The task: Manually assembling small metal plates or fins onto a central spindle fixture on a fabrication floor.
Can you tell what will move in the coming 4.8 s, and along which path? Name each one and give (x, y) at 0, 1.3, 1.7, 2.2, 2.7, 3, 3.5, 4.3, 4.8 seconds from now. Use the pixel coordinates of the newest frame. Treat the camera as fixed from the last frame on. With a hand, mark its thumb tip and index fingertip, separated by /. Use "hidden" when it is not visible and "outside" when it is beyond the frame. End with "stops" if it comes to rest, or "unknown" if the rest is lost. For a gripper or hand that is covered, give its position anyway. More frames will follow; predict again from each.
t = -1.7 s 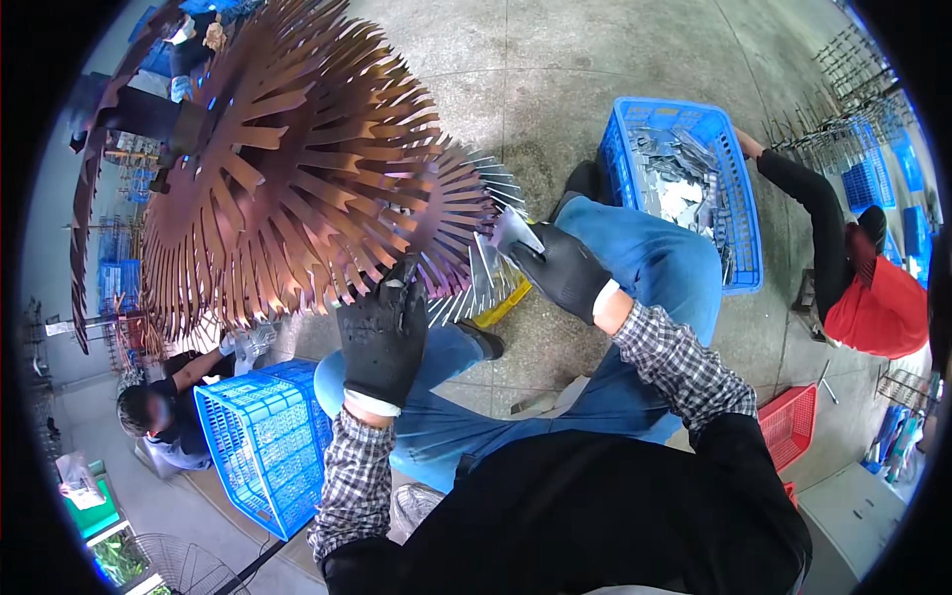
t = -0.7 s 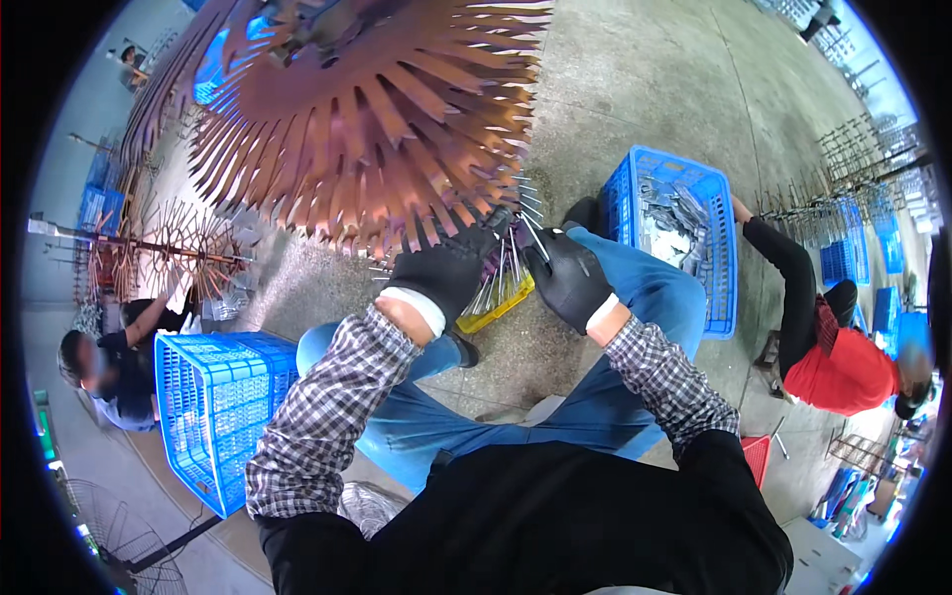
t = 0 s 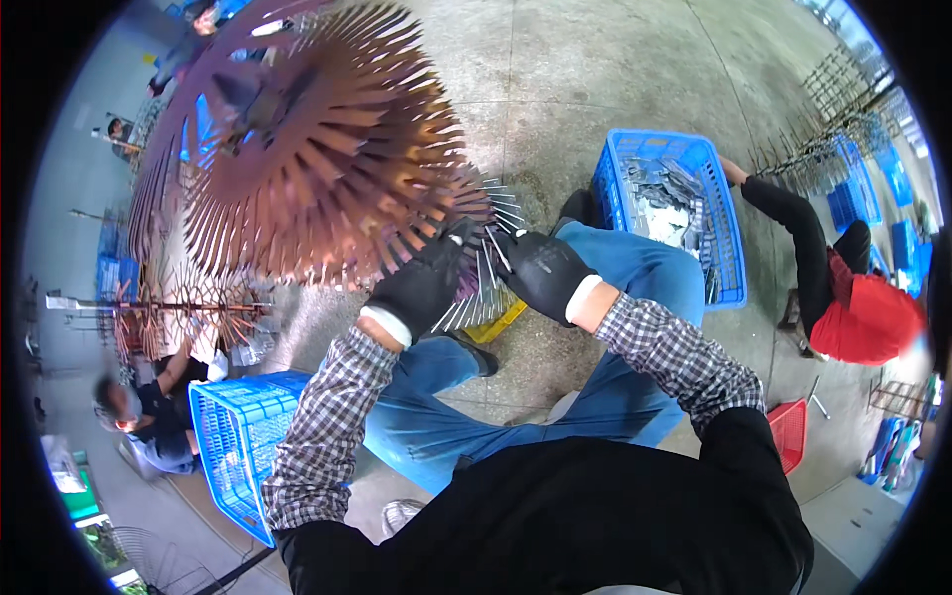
small flat metal plate: hidden (680, 252) (627, 207) (526, 273) (591, 326) (603, 373) (552, 221) (514, 228) (515, 229)
left hand: (458, 265)/(479, 227) (418, 282)/(423, 252) (456, 295)/(465, 269) (495, 311)/(510, 303) (559, 347)/(542, 342) (569, 382)/(578, 404) (515, 357)/(539, 390) (424, 335)/(459, 358) (434, 300)/(442, 275)
right hand: (511, 268)/(508, 248) (706, 234)/(709, 238) (639, 232)/(639, 194) (598, 252)/(592, 213) (637, 308)/(594, 251) (616, 364)/(570, 325) (565, 234)/(560, 233) (526, 243)/(523, 236) (525, 250)/(521, 234)

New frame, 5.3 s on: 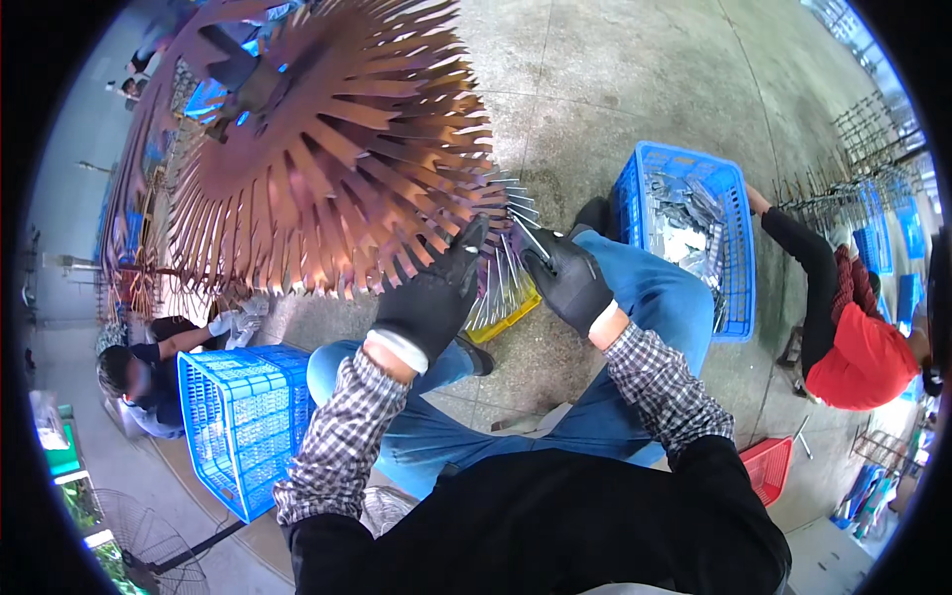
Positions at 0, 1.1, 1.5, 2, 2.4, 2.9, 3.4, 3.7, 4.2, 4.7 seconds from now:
small flat metal plate: (531, 241) (521, 243) (488, 260) (488, 260) (488, 260) hidden hidden hidden hidden hidden
small flat metal plate: hidden hidden hidden (684, 273) (685, 266) (765, 272) (585, 317) (573, 322) (543, 223) (525, 232)
left hand: (465, 277)/(477, 238) (481, 264)/(494, 223) (438, 265)/(465, 223) (427, 272)/(452, 230) (439, 267)/(459, 230) (419, 297)/(430, 267) (566, 340)/(565, 349) (588, 344)/(581, 339) (431, 300)/(444, 265) (433, 305)/(442, 265)
right hand: (534, 261)/(530, 235) (530, 269)/(524, 231) (703, 214)/(704, 188) (694, 278)/(706, 265) (706, 271)/(707, 265) (755, 282)/(765, 259) (641, 330)/(650, 280) (581, 348)/(589, 309) (556, 238)/(558, 225) (537, 249)/(532, 231)

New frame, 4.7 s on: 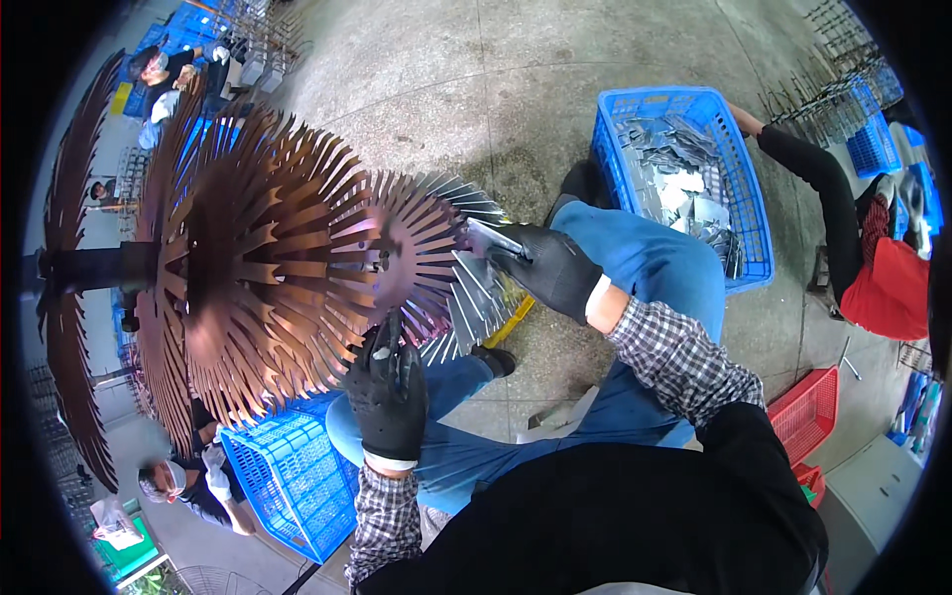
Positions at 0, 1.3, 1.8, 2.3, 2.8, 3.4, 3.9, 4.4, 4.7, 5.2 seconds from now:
small flat metal plate: (494, 239) (494, 237) (489, 239) (471, 255) (454, 271) hidden hidden hidden hidden hidden
small flat metal plate: hidden hidden hidden hidden (694, 211) (663, 217) (557, 200) (478, 215) stops
left hand: (411, 354)/(405, 314) (450, 281)/(453, 236) (438, 300)/(430, 259) (414, 303)/(416, 269) (398, 310)/(399, 271) (456, 355)/(466, 310) (447, 329)/(437, 293) (427, 309)/(425, 268) (431, 309)/(430, 271) (427, 308)/(429, 275)
right hand: (507, 259)/(497, 240) (505, 260)/(479, 230) (508, 263)/(479, 228) (557, 238)/(537, 188) (688, 222)/(710, 205) (694, 242)/(695, 201) (572, 229)/(562, 219) (494, 225)/(506, 220) (495, 232)/(503, 228) (495, 231)/(506, 232)

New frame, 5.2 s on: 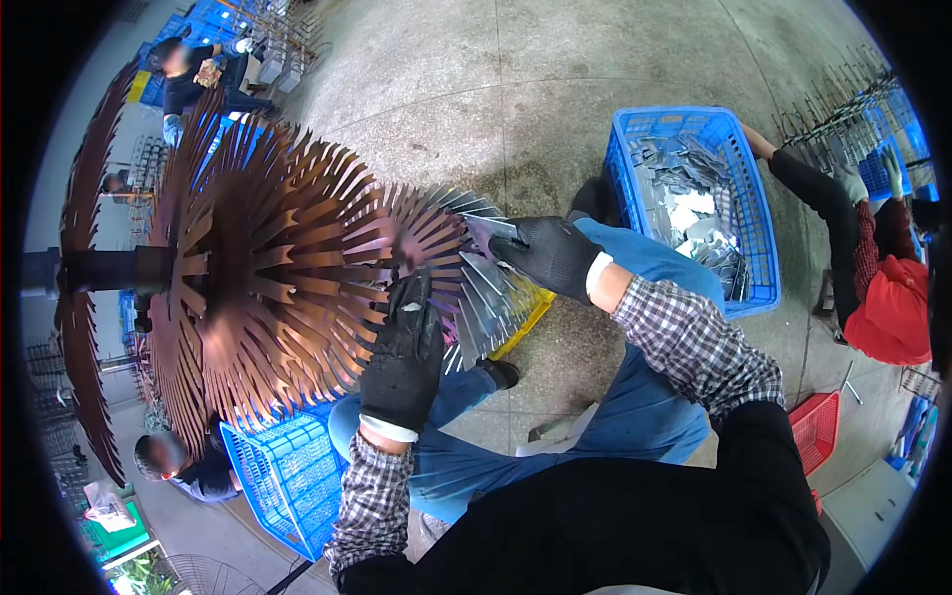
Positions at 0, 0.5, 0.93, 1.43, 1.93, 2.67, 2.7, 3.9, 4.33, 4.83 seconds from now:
left hand: (434, 321)/(438, 289) (434, 322)/(438, 294) (434, 326)/(434, 292) (434, 317)/(433, 269) (442, 291)/(443, 244) (463, 283)/(461, 232) (465, 283)/(463, 232) (413, 230)/(392, 222) (390, 230)/(371, 217) (383, 256)/(387, 234)
right hand: (505, 248)/(515, 249) (506, 249)/(506, 242) (510, 255)/(509, 249) (509, 259)/(503, 251) (506, 259)/(495, 241) (514, 256)/(493, 234) (514, 257)/(493, 234) (545, 238)/(523, 216) (507, 276)/(507, 256) (584, 257)/(580, 215)

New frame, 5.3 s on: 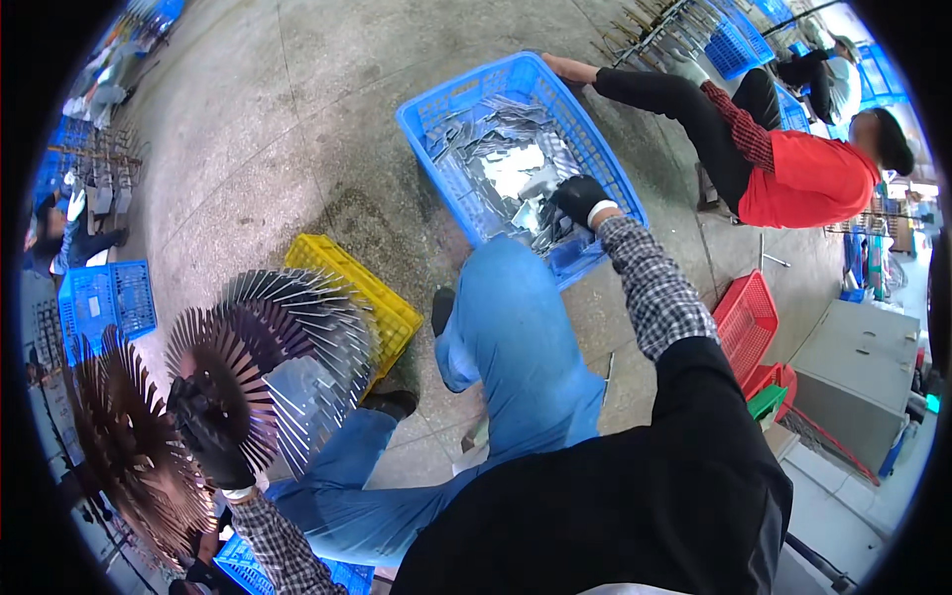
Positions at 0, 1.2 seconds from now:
left hand: (219, 404)/(204, 389) (398, 452)/(389, 441)
right hand: (567, 203)/(556, 192) (395, 442)/(357, 412)

